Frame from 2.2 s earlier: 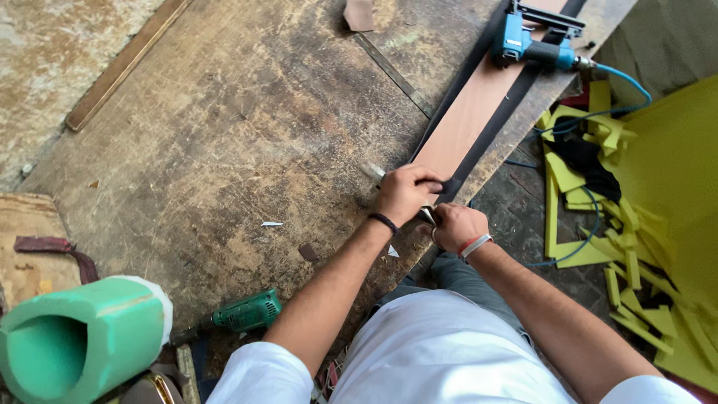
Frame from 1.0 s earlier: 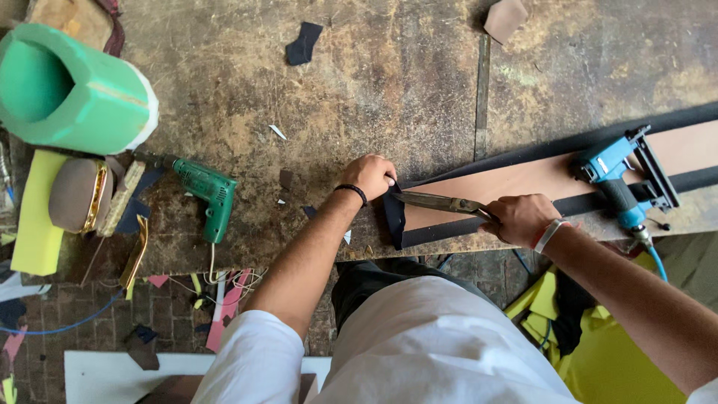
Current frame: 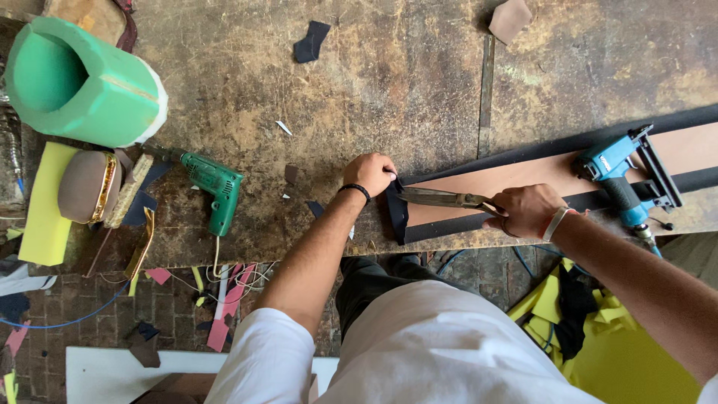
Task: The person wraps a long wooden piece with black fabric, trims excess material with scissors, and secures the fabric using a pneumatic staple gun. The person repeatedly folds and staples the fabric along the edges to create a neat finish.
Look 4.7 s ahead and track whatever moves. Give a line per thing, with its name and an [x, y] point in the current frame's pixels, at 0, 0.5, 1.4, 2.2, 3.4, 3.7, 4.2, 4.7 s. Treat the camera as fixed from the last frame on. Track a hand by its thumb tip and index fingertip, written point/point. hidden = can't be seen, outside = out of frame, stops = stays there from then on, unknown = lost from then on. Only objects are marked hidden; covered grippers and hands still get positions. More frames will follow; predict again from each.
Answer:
long wooden board wrapped in black fabric: [555, 177] [553, 178] [549, 177] [545, 178] [529, 180] [541, 178] [555, 182] [549, 191]
large metal scissors: [462, 201] [456, 198] [402, 220] [400, 202] [475, 212] [463, 207] [464, 204] [433, 156]
left hand: [393, 175]/[394, 174] [393, 177]/[394, 176] [372, 185]/[356, 175] [381, 188]/[366, 182] [397, 231]/[392, 228] [400, 234]/[401, 233] [399, 237]/[401, 236] [386, 226]/[389, 227]
right hand: [483, 225]/[498, 212] [476, 221]/[489, 207] [417, 229]/[420, 255] [410, 223]/[417, 247] [502, 214]/[528, 214] [490, 209]/[513, 197] [489, 210]/[508, 203] [464, 142]/[445, 130]

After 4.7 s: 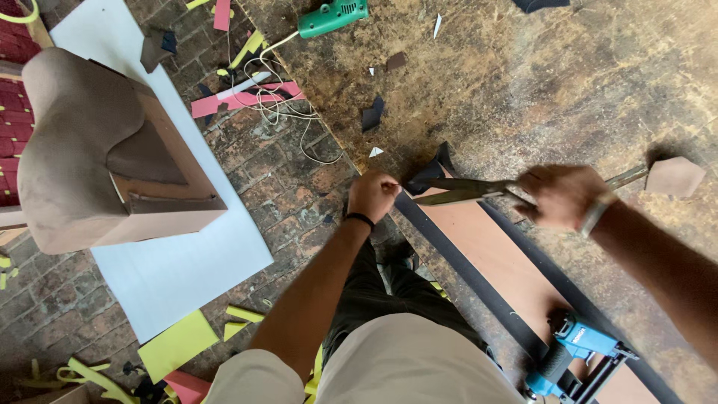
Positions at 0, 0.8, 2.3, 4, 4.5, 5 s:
long wooden board wrapped in black fabric: [530, 297] [530, 297] [539, 314] [606, 304] stops
large metal scissors: [488, 189] [447, 207] [408, 188] outside outside outside
left hand: [397, 185]/[398, 188] [360, 165]/[349, 168] [431, 162]/[427, 160] outside outside outside
right hand: [519, 208]/[520, 184] [445, 235]/[461, 239] [379, 190]/[368, 211] outside unknown

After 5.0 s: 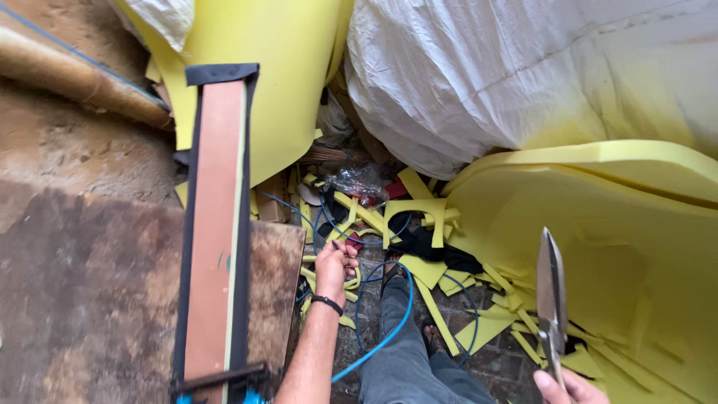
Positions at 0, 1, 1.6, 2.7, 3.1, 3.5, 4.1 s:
long wooden board wrapped in black fabric: [213, 258] [213, 258] [244, 283] outside outside outside outside
large metal scissors: [552, 331] [363, 401] outside outside [320, 355] [318, 234] [345, 219]
blue pneumatic staple gun: [219, 389] [219, 389] [219, 389] outside outside [180, 359] [188, 368]
left hand: [342, 256]/[343, 248] outside outside/[216, 401] outside outside [209, 357]/[223, 327] [272, 209]/[268, 211]
right hand: [536, 370]/[544, 388] outside outside outside [323, 389]/[340, 393] [335, 269]/[353, 276] [366, 234]/[390, 235]

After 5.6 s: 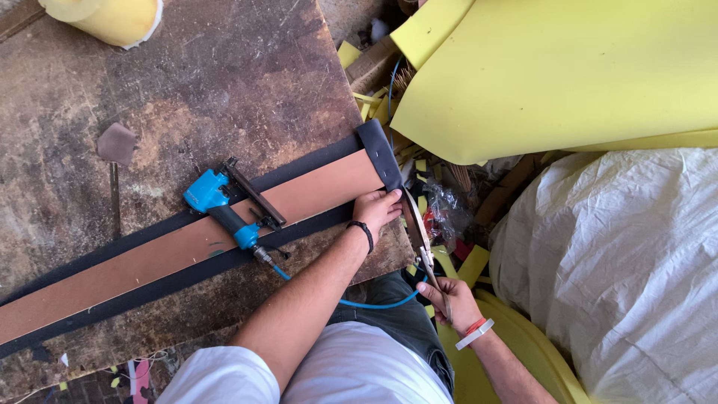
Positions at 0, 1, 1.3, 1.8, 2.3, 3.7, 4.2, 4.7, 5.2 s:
long wooden board wrapped in black fabric: [196, 244] [185, 246] [183, 247] [180, 246] [198, 231] [193, 251] [201, 243] [201, 243] [223, 234]
large metal scissors: [424, 254] [429, 186] [436, 185] [359, 235] [337, 196] [403, 177] [413, 170] [334, 155] [248, 107]
left hand: [400, 190]/[401, 195] [399, 183]/[400, 192] [412, 195]/[412, 201] [380, 145]/[373, 153] [386, 139]/[377, 146] [372, 156]/[364, 158] [333, 158]/[323, 159] [266, 272]/[269, 274] [212, 258]/[215, 240]
right hand: [420, 284]/[435, 301] [459, 211]/[468, 191] [456, 210]/[467, 204] [366, 257]/[355, 277] [327, 214]/[315, 233] [419, 192]/[422, 218] [418, 197]/[435, 217] [348, 180]/[368, 187] [261, 186]/[268, 165]

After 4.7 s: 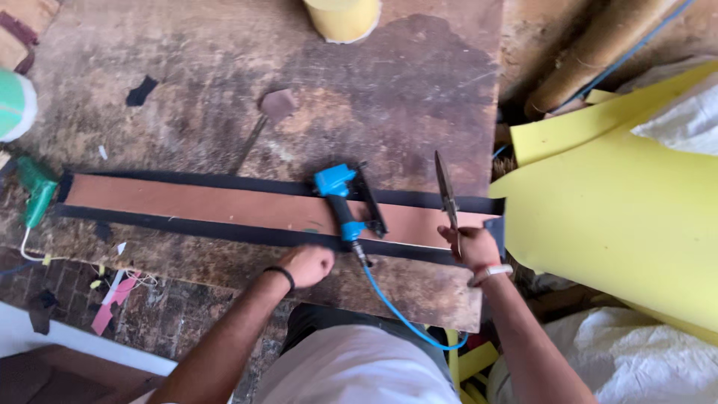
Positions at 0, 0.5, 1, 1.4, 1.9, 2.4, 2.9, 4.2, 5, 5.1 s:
long wooden board wrapped in black fabric: [286, 211] [309, 216] [284, 212] [283, 210] [282, 217] [361, 235] [368, 241] [369, 236] [384, 234] [381, 234]
large metal scissors: [450, 205] [402, 134] stops
blue pneumatic staple gun: [346, 200] [346, 200] [359, 218] [425, 289] [415, 284] [415, 284] [415, 284] [415, 284] [475, 269] [474, 261]
left hand: [321, 266]/[323, 269] [287, 230]/[296, 217] [336, 245]/[349, 204] [305, 235]/[323, 196] [299, 237]/[308, 211] [444, 220]/[455, 225] [469, 244]/[464, 252] [453, 233]/[462, 222] [455, 226]/[468, 218] [454, 225]/[467, 219]
right hand: [440, 229]/[451, 243] [363, 195]/[377, 181] [367, 248]/[383, 225] [415, 309]/[430, 286] [456, 215]/[487, 221] [450, 233]/[484, 231] [441, 242]/[477, 250] [454, 243]/[452, 248] [454, 271]/[456, 275] [456, 265]/[458, 271]

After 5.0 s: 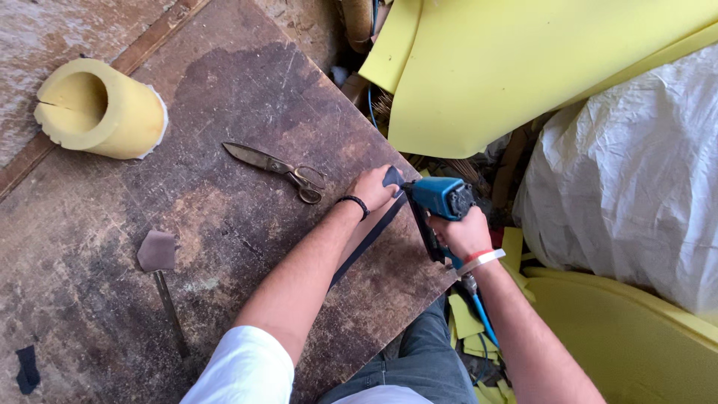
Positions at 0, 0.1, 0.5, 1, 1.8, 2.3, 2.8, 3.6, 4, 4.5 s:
long wooden board wrapped in black fabric: [353, 249] [352, 252] [350, 253] [329, 278] [337, 278] [326, 295] [322, 298] [382, 318] [396, 297] [333, 301]
blue pneumatic staple gun: [440, 208] [433, 202] [427, 194] [432, 235] [444, 262] [444, 262] [444, 262] [464, 240] [512, 289] [481, 285]
left hand: [396, 186]/[398, 170] [394, 186]/[398, 171] [396, 194]/[396, 176] [392, 188]/[394, 180] [435, 214]/[414, 183] [432, 223]/[421, 201] [433, 233]/[431, 213] [441, 246]/[438, 220] [438, 245]/[435, 221] [434, 244]/[431, 219]
right hand: [429, 222]/[434, 222] [426, 216]/[432, 218] [422, 209]/[435, 203] [432, 241]/[440, 224] [435, 223]/[430, 230] [431, 238]/[431, 246] [425, 225]/[426, 229] [423, 253]/[444, 219] [494, 304]/[502, 286] [474, 304]/[477, 289]

